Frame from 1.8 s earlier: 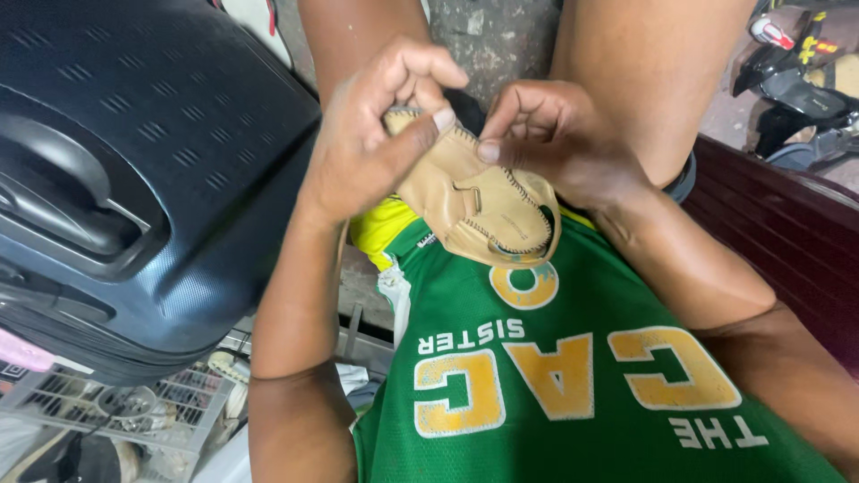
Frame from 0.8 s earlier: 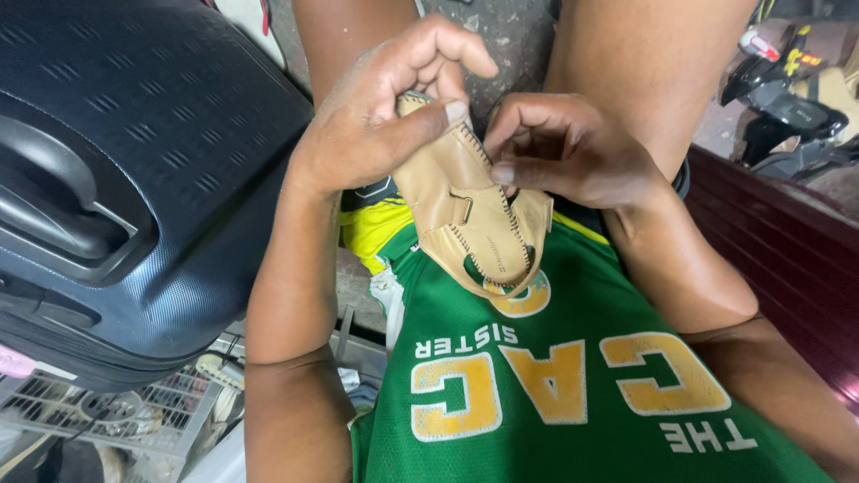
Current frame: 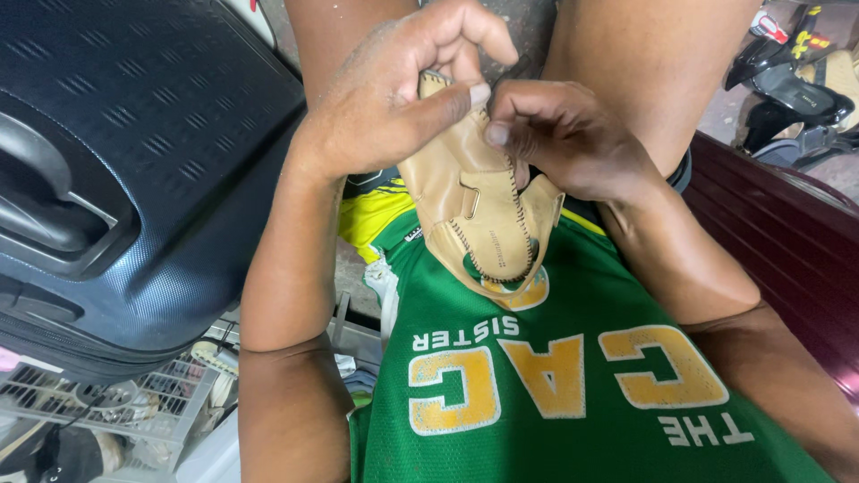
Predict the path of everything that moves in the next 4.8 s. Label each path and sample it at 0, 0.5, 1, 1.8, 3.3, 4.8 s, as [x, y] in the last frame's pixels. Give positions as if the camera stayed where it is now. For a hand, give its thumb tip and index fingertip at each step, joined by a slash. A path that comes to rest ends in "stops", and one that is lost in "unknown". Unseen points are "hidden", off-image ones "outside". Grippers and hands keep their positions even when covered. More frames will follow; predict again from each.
tan leather sandal: [475, 182] [474, 177] [464, 164] [446, 162] [438, 189] [439, 165]
left hand: [476, 89]/[494, 56] [405, 102]/[438, 81] [393, 82]/[427, 59] [339, 84]/[450, 61] [375, 178]/[391, 137] [398, 98]/[412, 81]
right hand: [486, 136]/[507, 157] [502, 123]/[516, 145] [513, 156]/[496, 97] [476, 151]/[489, 114] [479, 171]/[484, 150] [490, 121]/[475, 133]

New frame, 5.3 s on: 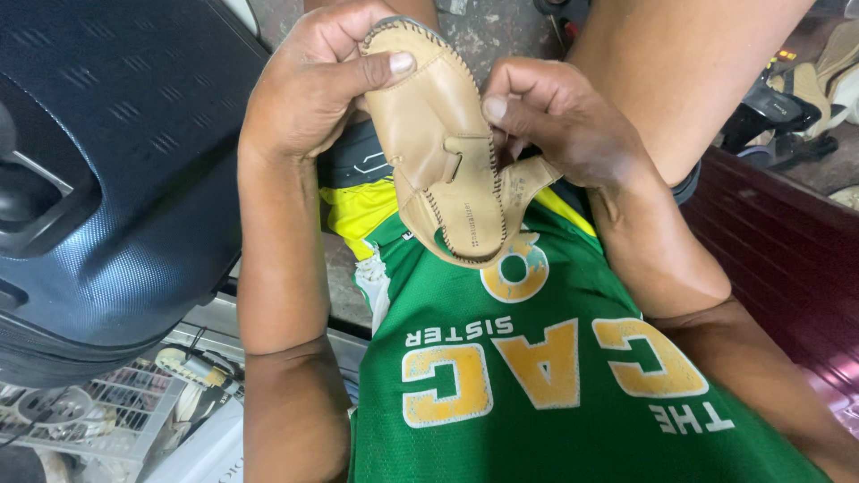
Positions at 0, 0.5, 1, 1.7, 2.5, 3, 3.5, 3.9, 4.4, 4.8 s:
tan leather sandal: [443, 142] [447, 103] [442, 109] [446, 85] [439, 166] [449, 172] [454, 158] [471, 182] [456, 201] [456, 209]
left hand: [406, 64]/[414, 54] [403, 91]/outside [464, 131]/[422, 51] [440, 117]/[421, 23] [416, 53]/[402, 58] [430, 63]/[419, 73] [409, 30]/[411, 45] [422, 60]/[446, 64] [421, 79]/[445, 72] [428, 79]/[449, 68]
right hand: [491, 107]/[496, 129] [497, 76]/[502, 107] [501, 89]/[499, 106] [508, 80]/[502, 107] [484, 121]/[488, 146] [477, 116]/[501, 136] [490, 159]/[469, 75] [490, 133]/[473, 89] [500, 113]/[468, 94] [480, 103]/[470, 109]

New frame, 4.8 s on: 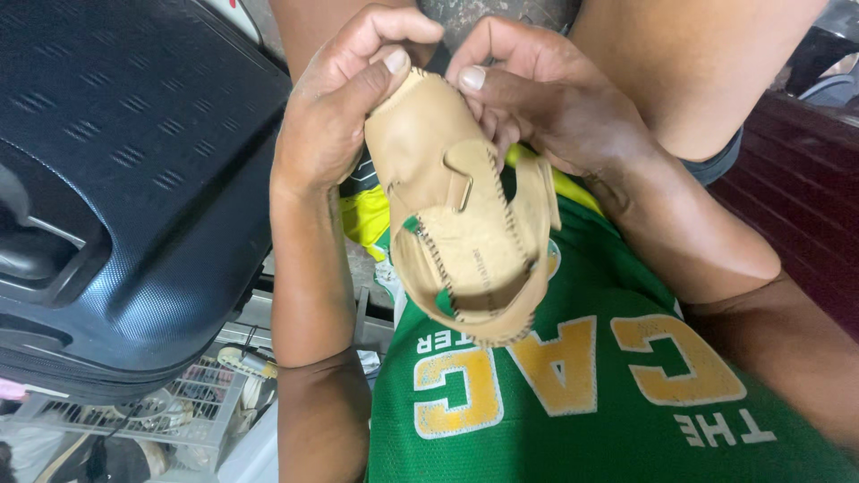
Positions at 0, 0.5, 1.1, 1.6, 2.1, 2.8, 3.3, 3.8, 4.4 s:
tan leather sandal: [456, 199] [459, 195] [431, 153] [433, 138] [427, 130] [431, 59] [433, 31] [412, 65] [411, 82]
left hand: [406, 59]/[428, 42] [396, 86]/[418, 43] [340, 43]/outside [382, 118]/[391, 71] [360, 66]/[374, 41] [436, 106]/outside [436, 100]/outside outside outside
right hand: [468, 77]/[459, 85] [466, 116]/[477, 130] [469, 171]/[440, 110] [466, 122]/[451, 79] [471, 137]/[433, 82] [479, 60]/[467, 11] [475, 40]/[471, 10] [462, 72]/[452, 42] [457, 93]/[448, 66]

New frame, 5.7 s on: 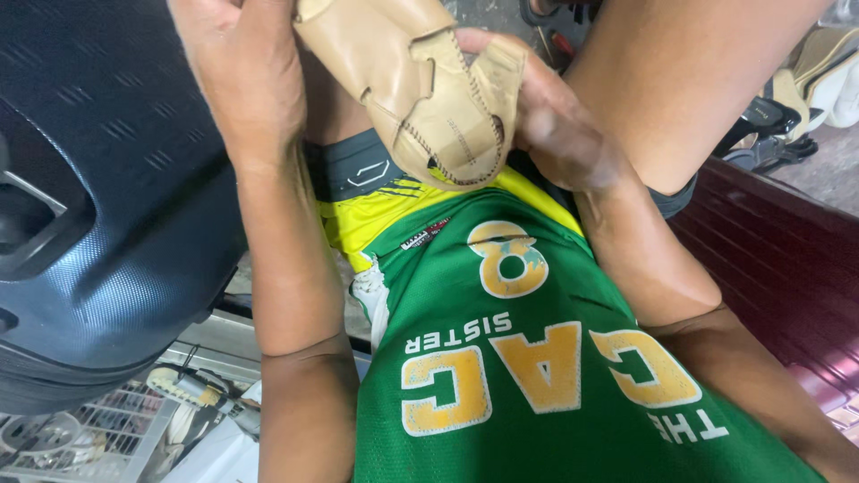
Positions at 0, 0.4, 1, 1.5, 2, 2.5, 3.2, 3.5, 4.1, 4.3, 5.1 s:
tan leather sandal: [416, 78] [417, 65] [445, 50] [445, 54] [443, 53] [448, 48] [449, 61] [463, 53] [467, 55] [465, 58] [474, 40]
left hand: outside outside [467, 78]/[430, 36] [467, 69]/[427, 33] [465, 72]/[433, 34] [467, 66]/[440, 42] [457, 101]/[450, 40] [465, 87]/[456, 28] [462, 57]/[448, 35] [438, 48]/[441, 34] [467, 92]/[464, 68]
right hand: [541, 120]/[463, 48] [487, 74]/[491, 68] [490, 62]/[486, 51] [487, 64]/[486, 64] [487, 62]/[497, 63] [486, 59]/[504, 28] [491, 93]/[512, 53] [521, 56]/[522, 23] [497, 73]/[518, 25] [494, 76]/[514, 30] [495, 62]/[505, 29]

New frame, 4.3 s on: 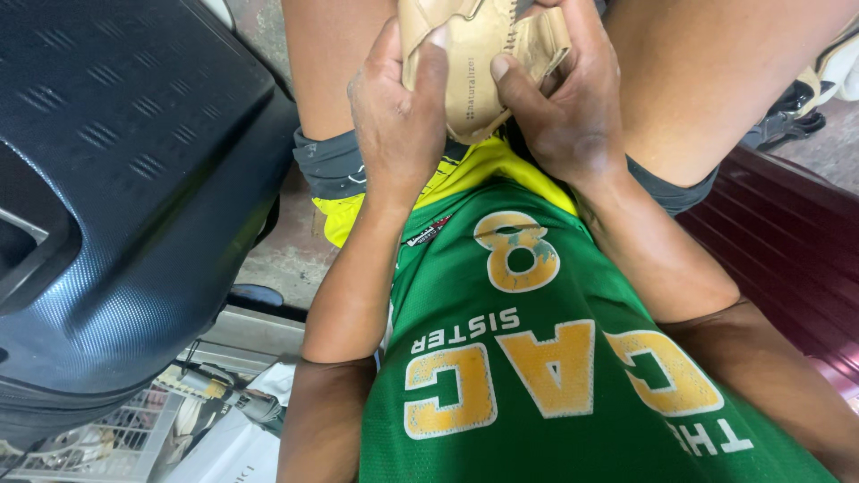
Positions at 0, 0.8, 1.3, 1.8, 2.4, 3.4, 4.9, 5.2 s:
tan leather sandal: [470, 47] [478, 25] [474, 5] [476, 12] [467, 18] [470, 33] [467, 48] [465, 74]
left hand: [440, 36]/[443, 19] [471, 83]/[467, 56] [488, 54]/[465, 12] [486, 54]/[472, 15] [495, 38]/[462, 4] [480, 42]/[459, 25] [481, 51]/outside outside
right hand: [502, 67]/[523, 15] [502, 50]/[513, 13] [509, 26]/[505, 25] [538, 3]/[537, 7] [520, 19]/[535, 24] [507, 20]/[524, 24] [484, 66]/[489, 4] [500, 93]/[480, 31]

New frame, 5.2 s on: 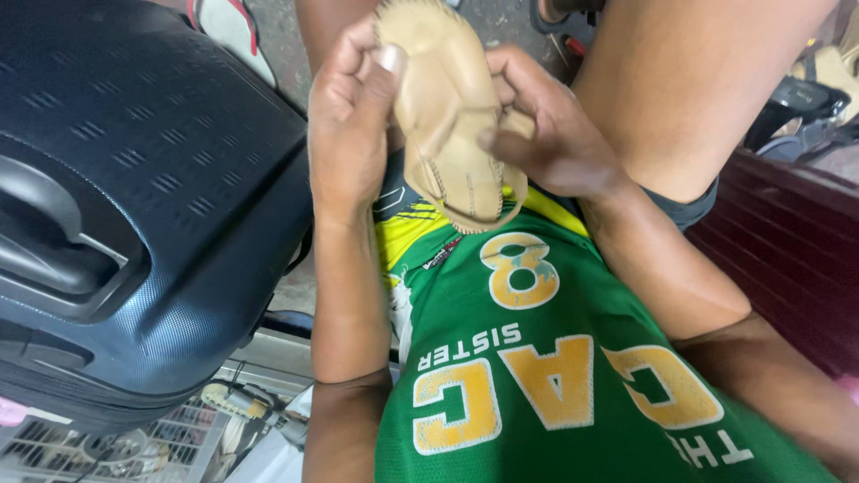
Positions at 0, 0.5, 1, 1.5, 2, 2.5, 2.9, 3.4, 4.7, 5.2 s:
tan leather sandal: [450, 118] [469, 152] [458, 153] [453, 148] [482, 77] [499, 48] [507, 17] outside outside outside
left hand: [388, 56]/[403, 23] [415, 99]/[436, 96] [392, 74]/[411, 94] [379, 69]/[407, 76] [454, 171]/[419, 58] [439, 175]/[450, 80] [472, 119]/[479, 75] outside outside outside
right hand: [481, 132]/[460, 82] [508, 91]/[502, 115] [510, 85]/[489, 110] [499, 101]/[492, 120] [493, 104]/[494, 44] [510, 48]/outside [522, 50]/outside outside outside outside

